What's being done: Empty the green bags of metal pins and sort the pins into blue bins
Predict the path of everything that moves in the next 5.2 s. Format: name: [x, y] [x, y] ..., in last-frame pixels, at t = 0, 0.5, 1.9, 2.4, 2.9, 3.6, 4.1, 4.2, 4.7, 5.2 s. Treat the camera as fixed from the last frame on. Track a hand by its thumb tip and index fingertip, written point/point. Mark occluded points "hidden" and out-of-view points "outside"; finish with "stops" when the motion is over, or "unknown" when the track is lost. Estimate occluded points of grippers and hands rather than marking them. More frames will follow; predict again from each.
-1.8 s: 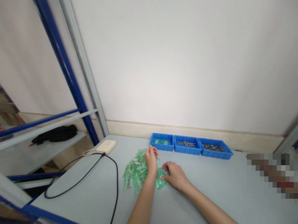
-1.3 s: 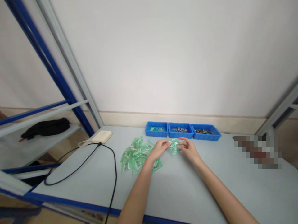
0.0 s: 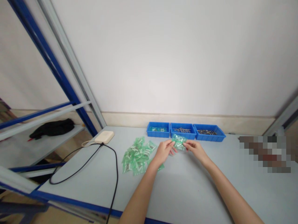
green bag of metal pins: [179, 142] [177, 141] [158, 129] [159, 130] [159, 130] [158, 130] [160, 130] [160, 130] [164, 129] [164, 129]
green bag of metal pins: [160, 167] [160, 167] [160, 167] [160, 167] [160, 167] [160, 167] [160, 167] [160, 167] [160, 167] [175, 163]
left hand: [175, 141]/[177, 148] [174, 143]/[175, 148] [153, 132]/[157, 136] [155, 132]/[159, 136] [156, 132]/[159, 137] [157, 134]/[160, 137] [157, 133]/[160, 137] [157, 133]/[160, 138] [139, 131]/[144, 134] [164, 137]/[166, 140]
right hand: [183, 143]/[184, 150] [183, 142]/[181, 144] [162, 130]/[158, 128] [162, 130]/[158, 127] [163, 130]/[157, 128] [161, 131]/[157, 128] [162, 132]/[158, 131] [163, 131]/[158, 131] [157, 154]/[156, 145] [175, 167]/[170, 158]

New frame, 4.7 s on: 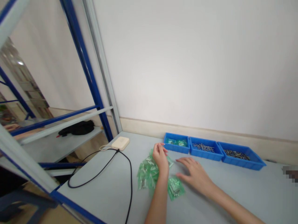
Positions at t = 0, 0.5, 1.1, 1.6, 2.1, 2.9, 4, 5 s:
green bag of metal pins: [175, 188] [197, 188] [209, 169] [214, 174] [213, 168] [213, 173] [171, 139] [171, 141]
left hand: [159, 143]/[164, 146] [186, 153]/[188, 157] [205, 168]/[203, 169] [203, 169]/[210, 169] [208, 164]/[207, 170] [210, 169]/[208, 182] [160, 143]/[167, 148] [174, 146]/[180, 152]
right hand: [178, 173]/[176, 161] [199, 194]/[193, 181] [217, 172]/[214, 159] [219, 172]/[220, 177] [220, 170]/[215, 170] [217, 173]/[212, 173] [169, 135]/[168, 134] [176, 144]/[170, 140]

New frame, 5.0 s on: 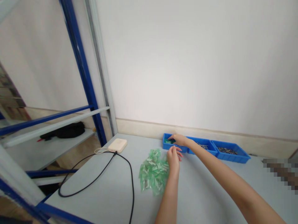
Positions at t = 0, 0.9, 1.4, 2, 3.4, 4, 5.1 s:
green bag of metal pins: [159, 187] [159, 187] [159, 187] [159, 187] [218, 182] [215, 172] [218, 171]
left hand: [174, 145]/[180, 150] [184, 148]/[189, 154] [180, 148]/[185, 152] [162, 147]/[170, 151] [215, 174]/[215, 179] [209, 170]/[212, 172] [217, 165]/[213, 169]
right hand: [174, 144]/[168, 141] [171, 144]/[171, 145] [172, 144]/[171, 145] [175, 142]/[176, 143] [220, 173]/[217, 179] [225, 174]/[227, 177] [226, 169]/[224, 172]

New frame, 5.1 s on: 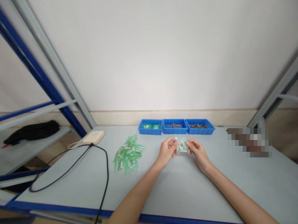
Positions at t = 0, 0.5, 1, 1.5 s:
green bag of metal pins: [182, 146] [166, 123] [145, 126] [145, 127]
left hand: [179, 141]/[178, 145] [156, 131]/[156, 132] [129, 134]/[132, 134] [131, 134]/[133, 134]
right hand: [186, 143]/[187, 146] [164, 119]/[164, 121] [145, 127]/[144, 129] [147, 129]/[146, 126]

